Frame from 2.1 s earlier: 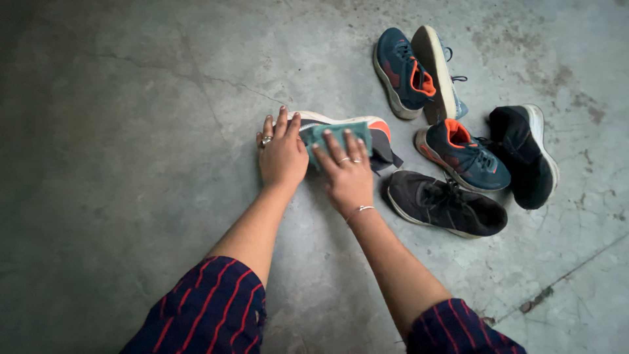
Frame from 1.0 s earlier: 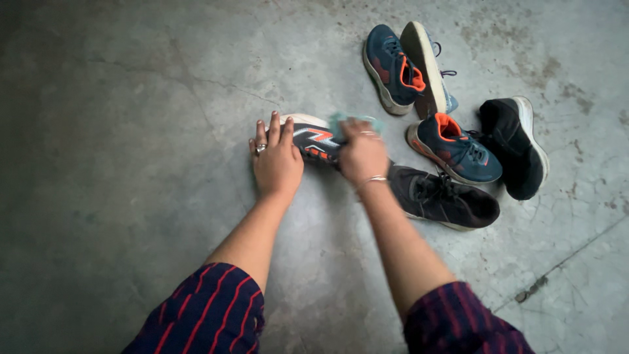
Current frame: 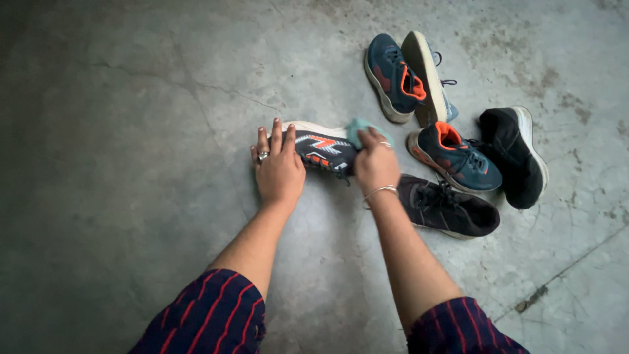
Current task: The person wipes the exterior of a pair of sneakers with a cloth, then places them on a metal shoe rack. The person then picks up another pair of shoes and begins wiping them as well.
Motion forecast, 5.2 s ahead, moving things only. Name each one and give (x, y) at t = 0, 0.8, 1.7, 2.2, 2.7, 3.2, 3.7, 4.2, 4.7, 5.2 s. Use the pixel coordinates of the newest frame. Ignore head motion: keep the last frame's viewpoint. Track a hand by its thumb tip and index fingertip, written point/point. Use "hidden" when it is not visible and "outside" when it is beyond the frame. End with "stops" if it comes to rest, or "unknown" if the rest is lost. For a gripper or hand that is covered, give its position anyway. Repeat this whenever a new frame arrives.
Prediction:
teal cleaning cloth: (365, 132) (331, 134) (334, 127) (364, 129) (357, 129) (358, 135) (351, 139) (343, 140) stops
right hand: (366, 152)/(358, 131) (331, 155)/(325, 134) (345, 143)/(338, 120) (375, 144)/(366, 119) (366, 148)/(354, 125) (355, 149)/(351, 126) (343, 160)/(341, 134) (339, 163)/(331, 141) (346, 160)/(339, 134) (345, 160)/(337, 136)

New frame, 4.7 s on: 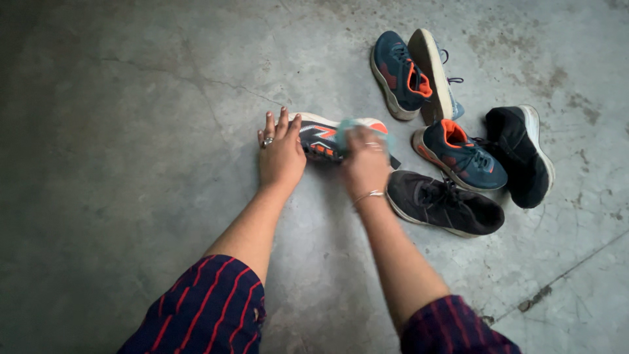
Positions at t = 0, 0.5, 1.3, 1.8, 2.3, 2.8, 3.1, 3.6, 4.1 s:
teal cleaning cloth: (359, 133) (355, 135) (331, 129) (341, 130) (361, 129) (364, 130) (342, 126) (338, 126) (340, 132)
right hand: (355, 157)/(350, 130) (354, 157)/(348, 133) (329, 149)/(315, 127) (335, 147)/(326, 128) (355, 148)/(352, 127) (363, 146)/(357, 126) (337, 142)/(324, 123) (336, 147)/(324, 127) (335, 157)/(327, 135)

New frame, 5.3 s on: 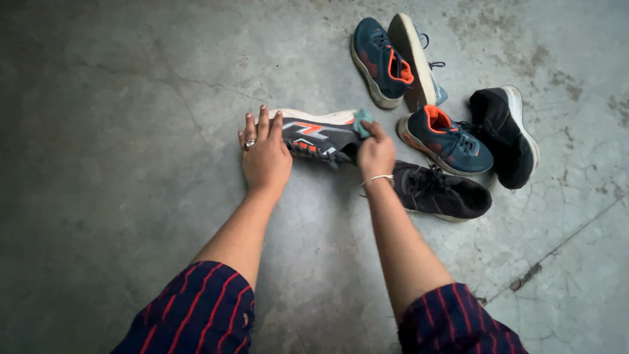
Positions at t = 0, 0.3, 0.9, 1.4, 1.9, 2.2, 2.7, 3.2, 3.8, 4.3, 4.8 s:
teal cleaning cloth: (363, 122) (311, 125) (336, 124) (329, 120) (333, 120) (338, 120) (331, 117) (314, 127) (343, 121) (343, 117) (340, 113)
right hand: (369, 137)/(360, 119) (306, 158)/(292, 140) (330, 148)/(320, 127) (322, 148)/(312, 126) (330, 142)/(318, 123) (330, 141)/(320, 121) (325, 147)/(313, 126) (309, 159)/(295, 143) (337, 145)/(328, 121) (341, 134)/(332, 114) (339, 127)/(331, 111)

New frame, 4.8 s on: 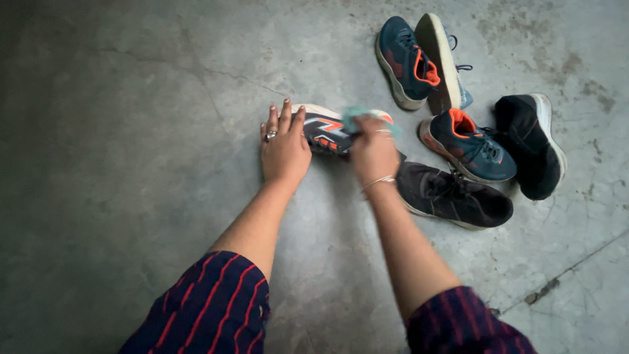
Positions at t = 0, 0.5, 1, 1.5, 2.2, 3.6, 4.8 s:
teal cleaning cloth: (366, 119) (371, 117) (374, 116) (374, 118) (344, 121) (376, 122) (345, 124)
right hand: (363, 134)/(356, 116) (372, 134)/(363, 117) (379, 134)/(371, 115) (382, 137)/(373, 116) (335, 150)/(327, 127) (369, 140)/(360, 120) (351, 143)/(343, 131)

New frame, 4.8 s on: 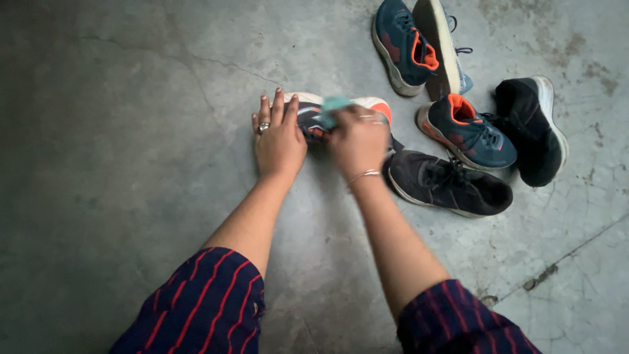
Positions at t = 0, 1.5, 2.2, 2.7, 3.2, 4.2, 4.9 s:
teal cleaning cloth: (336, 109) (351, 108) (377, 122) (351, 143) (380, 113) (411, 137) (394, 116)
left hand: (295, 127)/(295, 98) (297, 125)/(295, 94) (345, 139)/(312, 141) (337, 110)/(322, 103) (338, 126)/(314, 107) (327, 126)/(315, 115) (327, 136)/(314, 118)
right hand: (343, 128)/(335, 116) (350, 125)/(350, 114) (380, 129)/(386, 123) (360, 136)/(366, 131) (393, 134)/(390, 104) (409, 143)/(419, 138) (398, 132)/(403, 105)

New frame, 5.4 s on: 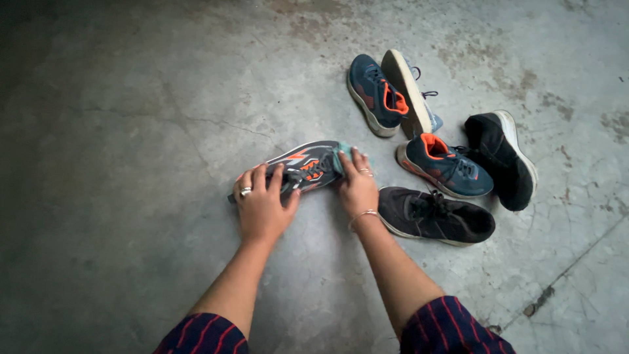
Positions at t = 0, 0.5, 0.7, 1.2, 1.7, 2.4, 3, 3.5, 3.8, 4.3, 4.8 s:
teal cleaning cloth: (343, 157) (339, 153) (334, 154) (359, 167) (348, 160) (300, 154) (314, 148) (307, 148) (300, 149) (321, 147) (320, 161)
left hand: (295, 191)/(280, 166) (274, 188)/(285, 167) (272, 180)/(287, 162) (292, 205)/(287, 171) (295, 205)/(286, 174) (298, 201)/(277, 176) (294, 207)/(273, 178) (292, 201)/(271, 179) (295, 204)/(274, 178) (296, 208)/(278, 178) (296, 201)/(275, 174)
right hand: (348, 182)/(338, 150) (347, 174)/(337, 146) (330, 176)/(317, 146) (332, 177)/(324, 155) (335, 171)/(332, 146) (296, 176)/(279, 155) (301, 177)/(293, 152) (301, 168)/(288, 154) (287, 169)/(277, 156) (306, 166)/(296, 152) (321, 187)/(298, 166)

